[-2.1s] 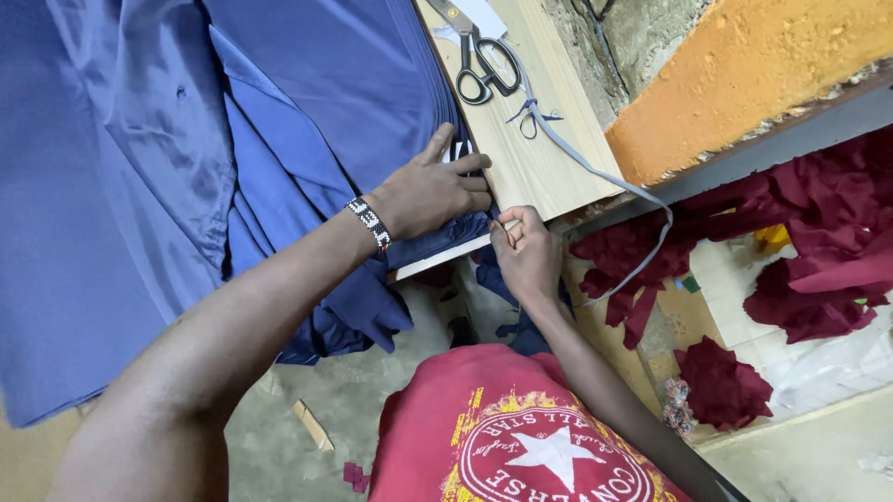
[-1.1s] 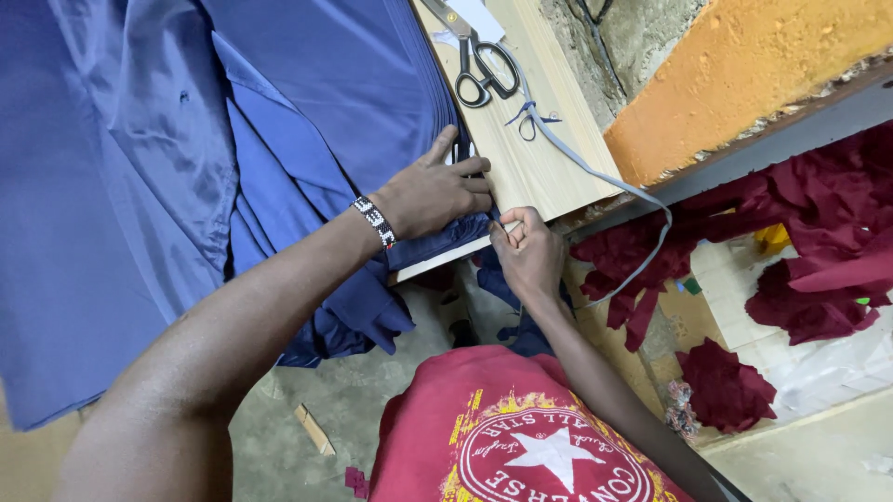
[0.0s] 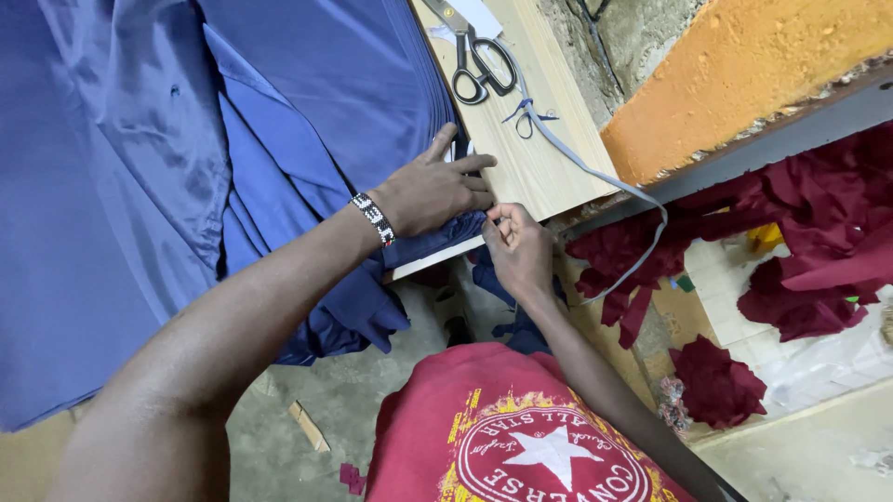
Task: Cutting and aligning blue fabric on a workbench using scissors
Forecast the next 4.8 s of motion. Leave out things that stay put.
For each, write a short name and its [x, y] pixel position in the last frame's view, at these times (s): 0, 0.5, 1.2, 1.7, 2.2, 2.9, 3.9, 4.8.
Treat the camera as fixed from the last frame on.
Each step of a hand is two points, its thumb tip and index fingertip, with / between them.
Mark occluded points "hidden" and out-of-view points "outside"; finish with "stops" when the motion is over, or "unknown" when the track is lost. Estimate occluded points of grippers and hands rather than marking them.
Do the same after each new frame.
left hand: [464, 200]/[479, 206] [461, 201]/[477, 211] [457, 200]/[479, 208] [459, 200]/[482, 206] [463, 204]/[483, 209] [462, 201]/[481, 210] [467, 197]/[498, 195] [458, 198]/[449, 184]
right hand: [488, 226]/[489, 221] [496, 228]/[499, 226] [496, 228]/[501, 224] [499, 227]/[505, 220] [491, 229]/[494, 226] [496, 223]/[501, 226] [515, 190]/[495, 202] [488, 207]/[480, 227]

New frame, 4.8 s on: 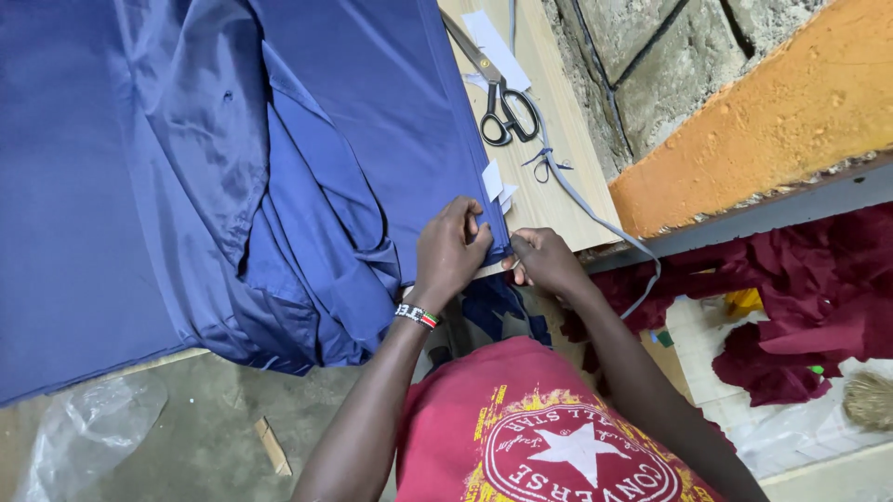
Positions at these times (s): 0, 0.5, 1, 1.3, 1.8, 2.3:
small white paper slip: [491, 180] [491, 180] [491, 180] [491, 180] [521, 170] [499, 199]
left hand: [486, 228]/[479, 214] [488, 228]/[481, 218] [486, 223]/[478, 224] [487, 216]/[478, 229] [483, 226]/[469, 243] [474, 222]/[464, 241]
right hand: [509, 240]/[499, 257] [510, 244]/[505, 264] [510, 244]/[509, 259] [509, 182]/[515, 186] [529, 171]/[533, 178] [505, 195]/[513, 200]

